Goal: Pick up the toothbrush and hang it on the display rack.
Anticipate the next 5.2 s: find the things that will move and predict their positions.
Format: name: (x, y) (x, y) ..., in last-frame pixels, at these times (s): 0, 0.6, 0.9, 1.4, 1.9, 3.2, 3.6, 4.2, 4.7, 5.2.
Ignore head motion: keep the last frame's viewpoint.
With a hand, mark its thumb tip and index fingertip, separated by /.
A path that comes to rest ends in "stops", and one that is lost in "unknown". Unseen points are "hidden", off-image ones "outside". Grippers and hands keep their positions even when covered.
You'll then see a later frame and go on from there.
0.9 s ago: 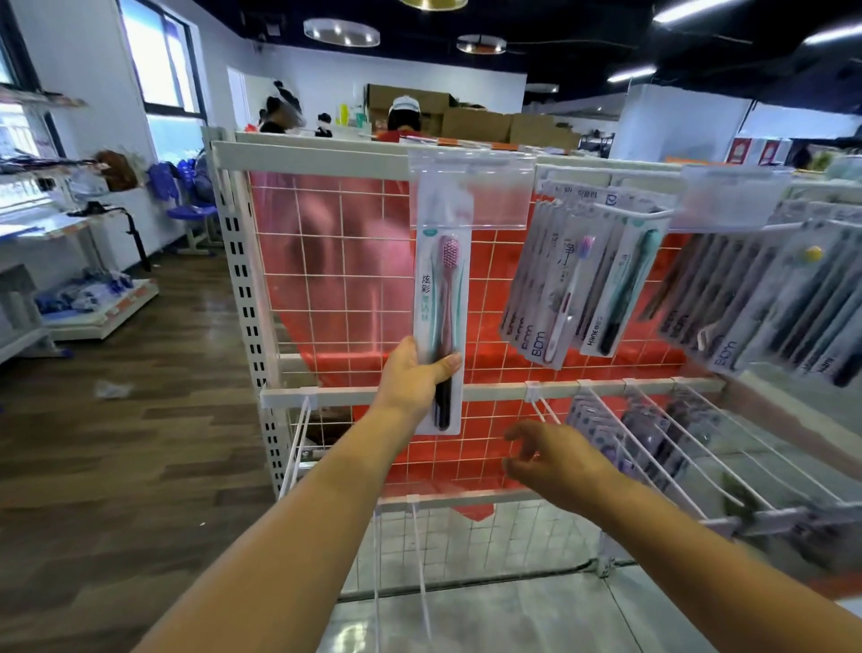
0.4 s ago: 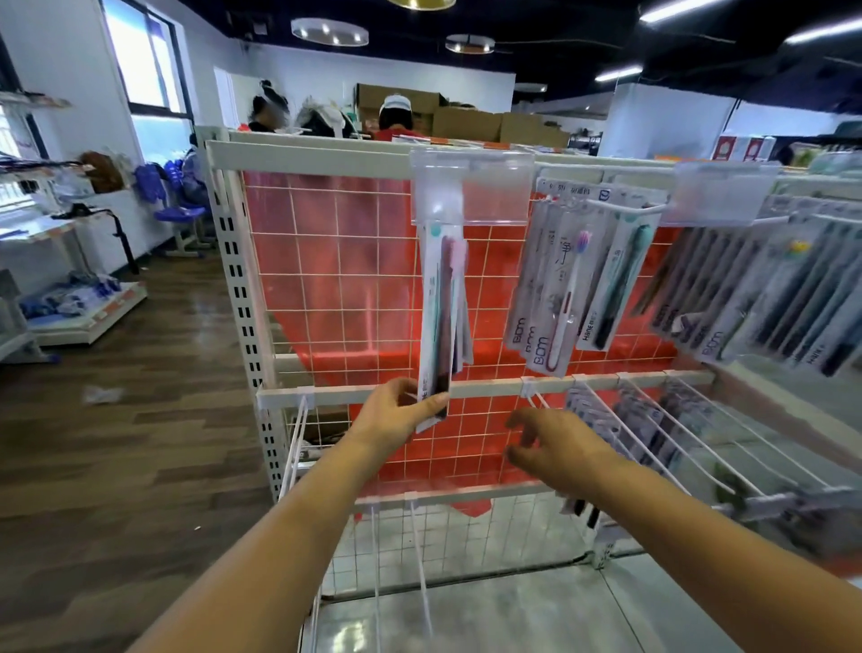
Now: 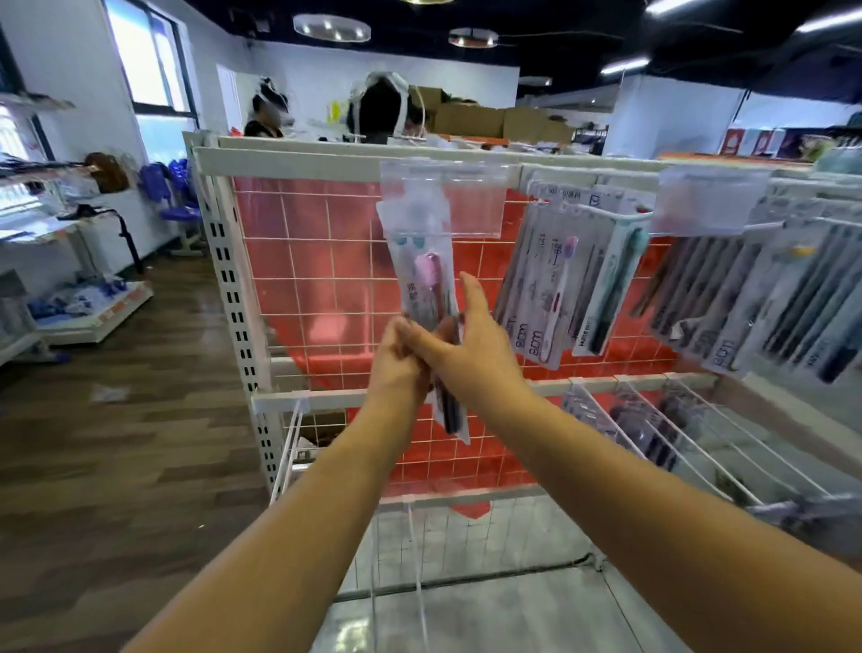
packaged toothbrush with pink head and black handle: (430, 320) (429, 321) (430, 315) (421, 315) (421, 312) (419, 296) (415, 302) (417, 291) stops
left hand: (421, 318)/(437, 311) (401, 333)/(422, 334) (405, 332)/(428, 335) (396, 311)/(389, 284) (422, 250)/(397, 222) unknown
right hand: (389, 319)/(451, 265) (424, 300)/(431, 299) (423, 298)/(431, 292) (430, 318)/(455, 264) (422, 269)/(443, 188) (404, 260)/(425, 182) (408, 264)/(423, 189) (412, 265)/(430, 194) (433, 324)/(456, 241) (488, 357)/(507, 279)

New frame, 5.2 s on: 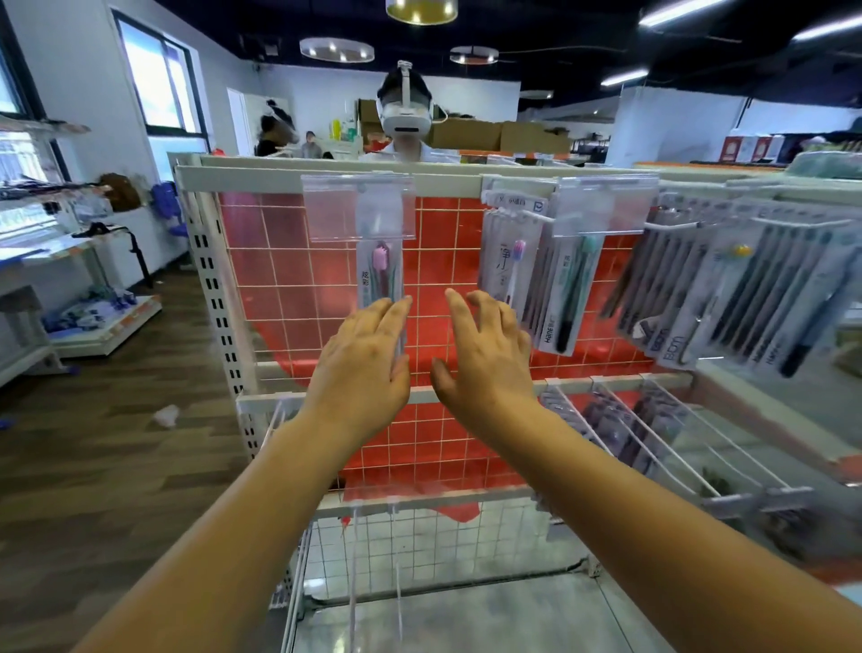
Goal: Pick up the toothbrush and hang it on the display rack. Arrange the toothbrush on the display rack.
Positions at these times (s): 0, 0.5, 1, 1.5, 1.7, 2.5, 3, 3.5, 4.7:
left hand: (407, 348)/(404, 282) (478, 318)/(471, 260) (496, 290)/(490, 239) (491, 287)/(487, 239) (496, 291)/(490, 243) (583, 340)/(572, 275) (597, 387)/(591, 317) (679, 414)/(675, 339) (785, 358)/(771, 300)
right hand: (431, 350)/(448, 278) (517, 309)/(535, 242) (514, 260)/(521, 197) (510, 257)/(516, 204) (527, 271)/(534, 203) (600, 336)/(609, 270) (647, 385)/(663, 321) (749, 412)/(772, 344) (844, 309)/outside

